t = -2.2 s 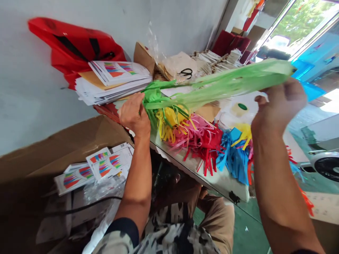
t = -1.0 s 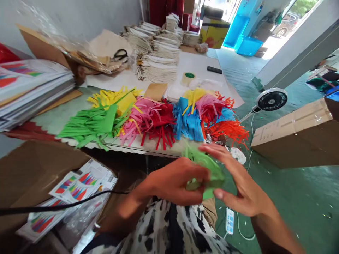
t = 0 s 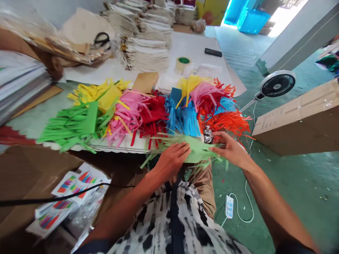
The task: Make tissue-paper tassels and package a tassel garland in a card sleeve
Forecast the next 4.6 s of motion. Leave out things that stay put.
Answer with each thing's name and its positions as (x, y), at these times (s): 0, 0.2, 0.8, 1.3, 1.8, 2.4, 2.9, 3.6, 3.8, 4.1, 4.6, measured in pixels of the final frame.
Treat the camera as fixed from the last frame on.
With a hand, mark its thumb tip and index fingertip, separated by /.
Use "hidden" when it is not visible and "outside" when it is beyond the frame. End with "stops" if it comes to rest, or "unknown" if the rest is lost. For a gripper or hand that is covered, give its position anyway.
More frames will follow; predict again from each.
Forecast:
left hand: (185, 158)/(192, 151) (187, 160)/(193, 155) (186, 157)/(189, 156) (186, 158)/(189, 154) (177, 151)/(180, 150) (177, 144)/(174, 147) (182, 146)/(184, 138) (186, 161)/(192, 153) (168, 149)/(170, 147) (183, 158)/(187, 151) (185, 162)/(191, 157)
right hand: (211, 147)/(212, 136) (222, 156)/(215, 139) (191, 168)/(185, 151) (230, 170)/(223, 156) (198, 150)/(197, 155) (197, 147)/(200, 149) (196, 144)/(198, 149) (197, 159)/(193, 148) (198, 158)/(195, 148) (197, 158)/(195, 148) (195, 160)/(190, 152)

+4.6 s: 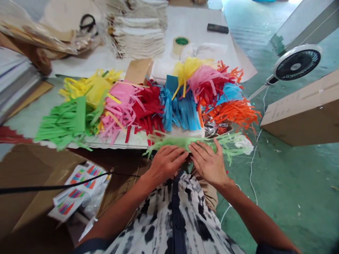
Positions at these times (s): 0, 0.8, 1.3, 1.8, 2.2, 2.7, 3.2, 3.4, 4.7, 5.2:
light green fringed tissue sheet: (189, 143) (186, 143) (186, 143) (188, 143) (181, 142) (191, 143) (188, 147) stops
left hand: (183, 158)/(189, 153) (176, 145)/(176, 145) (176, 140)/(173, 142) (177, 140)/(173, 141) (156, 131)/(151, 135) (185, 153)/(189, 145) (179, 153)/(185, 149) (178, 152)/(179, 147) (185, 151)/(185, 148) (178, 145)/(175, 145)
right hand: (194, 156)/(188, 148) (196, 146)/(195, 148) (196, 142)/(198, 144) (199, 144)/(197, 138) (196, 152)/(191, 143) (206, 153)/(201, 146) (192, 155)/(187, 149) (195, 152)/(192, 150) (195, 150)/(193, 150) (195, 149)/(196, 149)

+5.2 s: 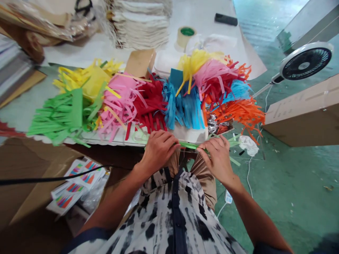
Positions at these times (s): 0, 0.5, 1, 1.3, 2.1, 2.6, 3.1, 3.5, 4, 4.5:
light green fringed tissue sheet: (189, 146) (189, 146) (190, 146) (183, 144) (191, 145) (189, 145) (188, 149) (192, 152) (183, 176) (165, 168)
left hand: (181, 145)/(177, 144) (179, 143)/(174, 143) (180, 146)/(185, 147) (166, 142)/(170, 144) (185, 145)/(182, 144) (177, 140)/(177, 138) (181, 155)/(187, 152) (191, 155)/(191, 150) (192, 160)/(187, 158) (173, 144)/(170, 146)
right hand: (199, 149)/(199, 149) (199, 145)/(201, 148) (200, 155)/(193, 150) (202, 155)/(196, 151) (198, 146)/(198, 147) (202, 145)/(204, 146) (192, 154)/(187, 148) (200, 150)/(193, 148) (193, 147)/(190, 145) (171, 137)/(172, 140)

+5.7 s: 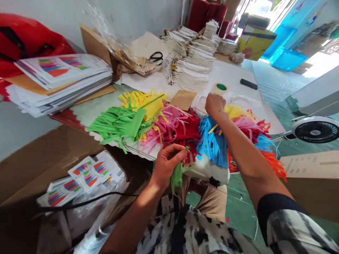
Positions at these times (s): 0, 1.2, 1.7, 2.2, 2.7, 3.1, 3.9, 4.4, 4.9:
light green fringed tissue sheet: (177, 171) (184, 183) (186, 183) (191, 188) (252, 104) (230, 114) stops
stack of green fringed tissue: (121, 124) (121, 124) (121, 124) (121, 124) (121, 124) (121, 124) (118, 122) (115, 120) (122, 119)
left hand: (188, 151)/(186, 153) (207, 190)/(208, 191) (208, 189)/(204, 186) (215, 190)/(210, 198) (190, 166)/(192, 155) (143, 138)/(134, 128) (123, 127)/(114, 121) (118, 131)/(119, 123) (126, 125)/(126, 116)
right hand: (209, 102)/(209, 100) (211, 188)/(208, 188) (213, 187)/(210, 184) (218, 187)/(218, 190) (259, 124)/(257, 120) (182, 130)/(179, 128) (129, 121)/(126, 123) (123, 106)/(119, 107) (124, 102)/(126, 102)

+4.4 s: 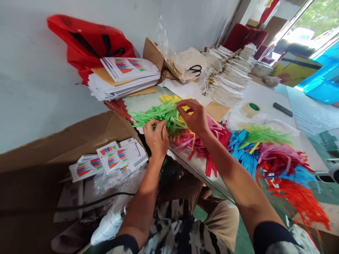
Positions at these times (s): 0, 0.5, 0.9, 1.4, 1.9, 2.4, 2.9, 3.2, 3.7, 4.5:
light green fringed tissue sheet: hidden (180, 108) (183, 97) (208, 126) (241, 165) (288, 222) outside (253, 199) (246, 192) (244, 193)
stack of green fringed tissue: (159, 116) (162, 116) (156, 107) (144, 98) (155, 110) (151, 113) stops
left hand: (165, 126)/(166, 120) (171, 123)/(171, 115) (153, 110)/(153, 107) (154, 100)/(153, 95) (170, 117)/(168, 112) (303, 245)/(304, 241) outside (256, 183)/(257, 172) (237, 204)/(245, 201) (235, 185)/(230, 183)
right hand: (179, 107)/(176, 107) (184, 104)/(183, 104) (201, 88)/(199, 90) unknown

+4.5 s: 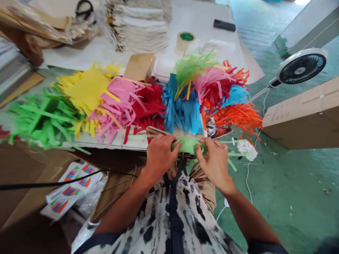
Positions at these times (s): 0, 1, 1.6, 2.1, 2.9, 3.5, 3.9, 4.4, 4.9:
left hand: (179, 143)/(175, 143) (190, 156)/(194, 147) (190, 162)/(194, 153) (183, 159)/(188, 150) (180, 150)/(185, 145) (184, 148)/(186, 142) (179, 148)/(184, 144) (179, 144)/(178, 145) (178, 137)/(173, 140)
right hand: (198, 146)/(198, 144) (196, 143)/(199, 146) (196, 164)/(193, 149) (195, 163)/(195, 149) (188, 154)/(188, 145) (189, 149)/(188, 147) (219, 154)/(212, 149) (197, 147)/(196, 146) (197, 140)/(200, 145)

